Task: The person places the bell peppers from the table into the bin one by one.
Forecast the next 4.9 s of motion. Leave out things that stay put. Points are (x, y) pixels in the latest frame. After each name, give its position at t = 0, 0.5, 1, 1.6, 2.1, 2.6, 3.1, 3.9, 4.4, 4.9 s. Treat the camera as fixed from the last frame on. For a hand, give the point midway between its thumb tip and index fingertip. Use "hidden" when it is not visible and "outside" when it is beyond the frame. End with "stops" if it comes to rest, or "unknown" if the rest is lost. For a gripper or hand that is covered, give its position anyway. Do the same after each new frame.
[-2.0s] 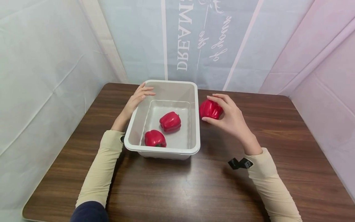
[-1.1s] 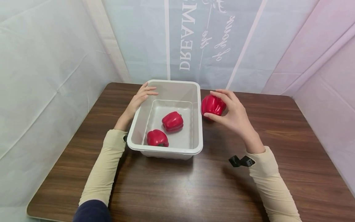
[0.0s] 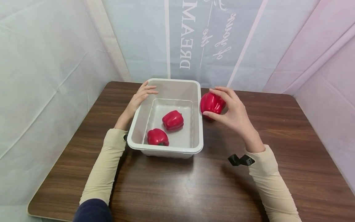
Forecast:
red bell pepper: (212, 104) (213, 104) (214, 104) (215, 103) (210, 101) (206, 101) (202, 101) (195, 102) (193, 102) (191, 104)
right hand: (211, 102) (211, 103) (211, 102) (211, 102) (207, 100) (203, 100) (198, 99) (191, 101) (189, 101) (187, 103)

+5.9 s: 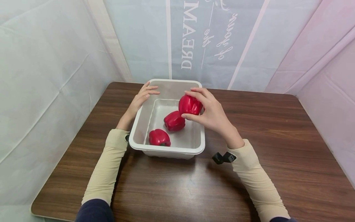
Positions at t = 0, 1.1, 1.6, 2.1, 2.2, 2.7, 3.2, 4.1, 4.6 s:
red bell pepper: (190, 106) (174, 112) stops
right hand: (187, 105) (191, 100) (196, 99) (199, 98) (200, 98) (201, 99) stops

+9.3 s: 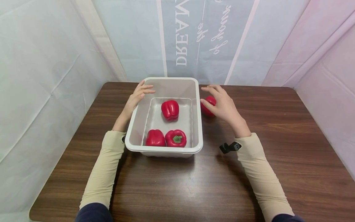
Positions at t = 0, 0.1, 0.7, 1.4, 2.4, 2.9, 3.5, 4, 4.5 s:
right hand: (205, 95) (205, 95) (205, 96) (204, 99) (205, 101) (205, 101) stops

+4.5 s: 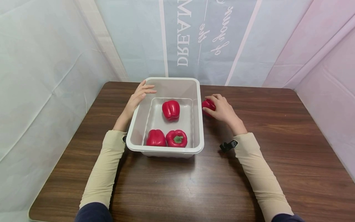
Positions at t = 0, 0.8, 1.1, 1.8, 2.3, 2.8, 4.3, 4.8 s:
red bell pepper: (209, 107) (209, 107) (209, 106) (209, 106) (209, 106) (209, 104) (208, 106) (206, 115)

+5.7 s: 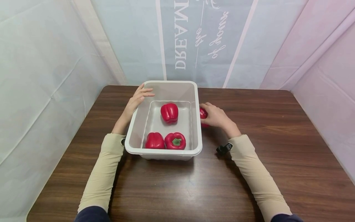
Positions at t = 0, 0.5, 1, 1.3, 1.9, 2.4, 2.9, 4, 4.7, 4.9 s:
red bell pepper: (204, 117) (203, 116) (204, 114) (206, 111) (207, 109) (208, 107) (209, 105) (210, 101) (211, 99) (211, 98)
right hand: (200, 113) (199, 114) (201, 111) (202, 108) (203, 106) (205, 104) (206, 102) (208, 97) stops

